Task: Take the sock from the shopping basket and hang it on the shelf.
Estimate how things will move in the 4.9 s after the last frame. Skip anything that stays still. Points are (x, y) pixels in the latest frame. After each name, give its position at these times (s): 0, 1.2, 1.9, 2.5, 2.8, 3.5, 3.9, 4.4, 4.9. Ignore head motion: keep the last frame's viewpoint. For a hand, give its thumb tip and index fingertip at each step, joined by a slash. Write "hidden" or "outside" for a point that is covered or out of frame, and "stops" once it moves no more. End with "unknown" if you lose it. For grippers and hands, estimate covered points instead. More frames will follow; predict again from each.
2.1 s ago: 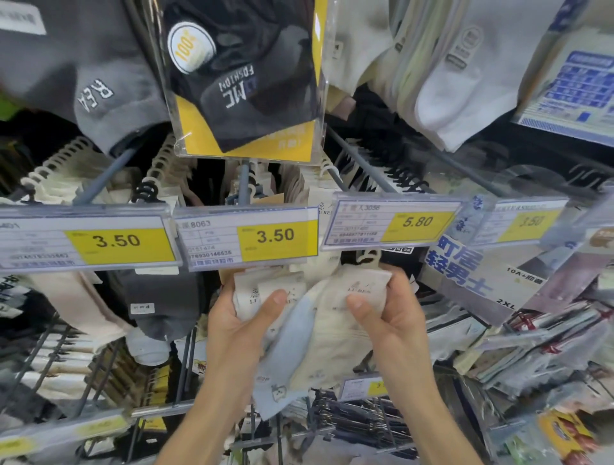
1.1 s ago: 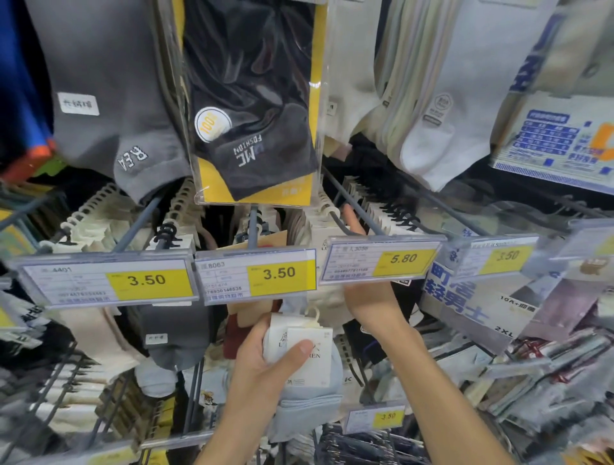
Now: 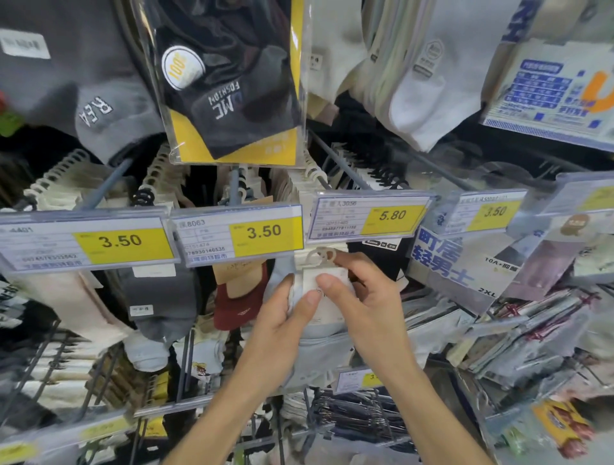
light blue ankle socks: (315, 326) (327, 279) (322, 275) (317, 262) stops
left hand: (319, 288)/(330, 266) (307, 297)/(301, 260) (297, 324)/(294, 294) (314, 355)/(315, 357) outside outside outside outside outside
right hand: (318, 274)/(319, 250) (337, 227)/(326, 210) (349, 264)/(344, 277) (384, 313)/(390, 281) outside outside outside outside outside

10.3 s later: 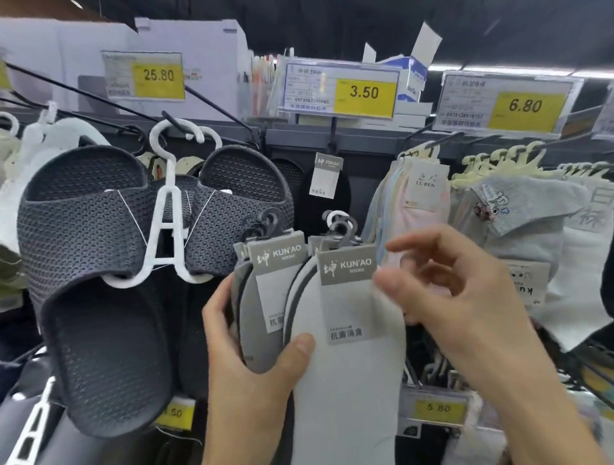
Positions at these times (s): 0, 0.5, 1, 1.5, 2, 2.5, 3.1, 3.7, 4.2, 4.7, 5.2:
stack of no-show socks: (321, 360) (324, 350) (328, 363) (312, 359) (318, 463) outside (299, 399) (285, 370) (300, 332) (265, 341) (278, 344)
white no-show socks with white hook: hidden hidden hidden (372, 387) outside outside (359, 235) (314, 200) (314, 200) (314, 200) hidden
light gray no-show socks: hidden hidden hidden hidden hidden outside (302, 398) (289, 370) (318, 338) (379, 300) (347, 227)
black no-show socks: hidden hidden hidden hidden hidden hidden hidden hidden hidden (262, 346) (276, 348)
white no-show socks: (347, 369) (360, 360) (363, 373) hidden hidden hidden hidden hidden hidden hidden hidden
left hand: (309, 353)/(252, 272) (349, 361)/(254, 265) (308, 337)/(260, 272) (354, 372)/(292, 281) outside/(304, 397) outside/(292, 402) (284, 346)/(258, 276) (275, 297)/(249, 253) (266, 264)/(268, 231) (256, 281)/(223, 236) (259, 281)/(235, 239)
right hand: (381, 275)/(380, 250) (369, 317)/(378, 285) (369, 326)/(376, 291) (381, 264)/(382, 269) (399, 386)/(390, 390) (429, 438)/(416, 356) (354, 154)/(361, 135) (347, 167)/(355, 142) (319, 289)/(340, 236) (399, 215)/(409, 178) (346, 182)/(356, 144)

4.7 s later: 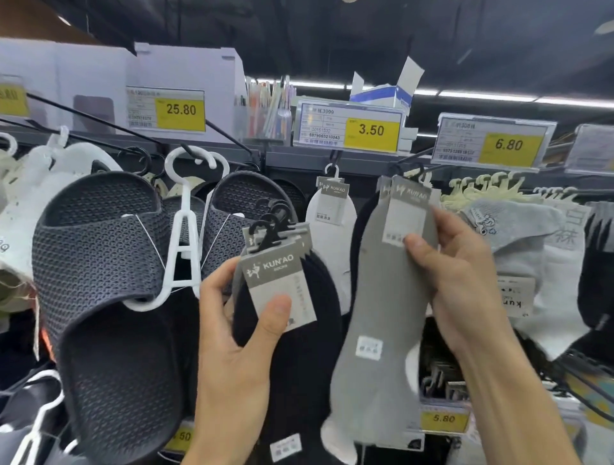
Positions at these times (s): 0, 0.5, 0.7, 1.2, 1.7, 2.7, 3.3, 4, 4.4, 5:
stack of no-show socks: (293, 360) (303, 362) (308, 358) (322, 345) (330, 345) (325, 361) (319, 351) (293, 333) (318, 353) (322, 358)
light gray no-show socks: (386, 316) (347, 246) (346, 247) (336, 213) (336, 213) hidden hidden hidden hidden hidden
black no-show socks: (293, 364) (303, 366) (309, 363) (326, 349) (344, 358) (348, 233) (339, 212) (339, 212) hidden hidden
charcoal no-show socks: hidden hidden hidden hidden hidden (332, 368) (335, 358) (354, 340) (362, 257) (334, 232)
left hand: (282, 303)/(249, 261) (283, 302)/(258, 263) (295, 300)/(268, 263) (318, 287)/(287, 251) (309, 286)/(296, 255) (309, 289)/(304, 260) (312, 280)/(303, 256) (301, 276)/(294, 267) (291, 274)/(296, 268) (298, 268)/(307, 267)
right hand: (401, 237)/(409, 204) (347, 204)/(354, 169) (345, 214)/(350, 176) (324, 303)/(342, 260) (351, 319)/(355, 283) (348, 199)/(351, 163) (326, 303)/(333, 256) (367, 285)/(373, 253) (359, 199)/(367, 160) (357, 229)/(350, 198)

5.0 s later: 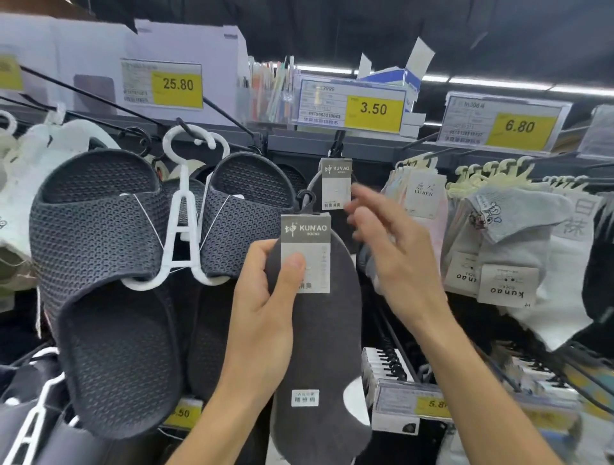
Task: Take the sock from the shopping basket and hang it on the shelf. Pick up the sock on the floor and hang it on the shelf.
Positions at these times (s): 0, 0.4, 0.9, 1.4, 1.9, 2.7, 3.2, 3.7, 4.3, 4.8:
stack of no-show socks: (319, 340) (355, 276) (330, 237) hidden hidden hidden hidden hidden hidden hidden
left hand: (296, 251)/(305, 249) (321, 279)/(323, 261) (331, 352)/(328, 336) outside outside outside outside outside outside unknown
right hand: (357, 212)/(352, 181) (375, 218)/(381, 175) (346, 206)/(355, 160) outside outside outside unknown

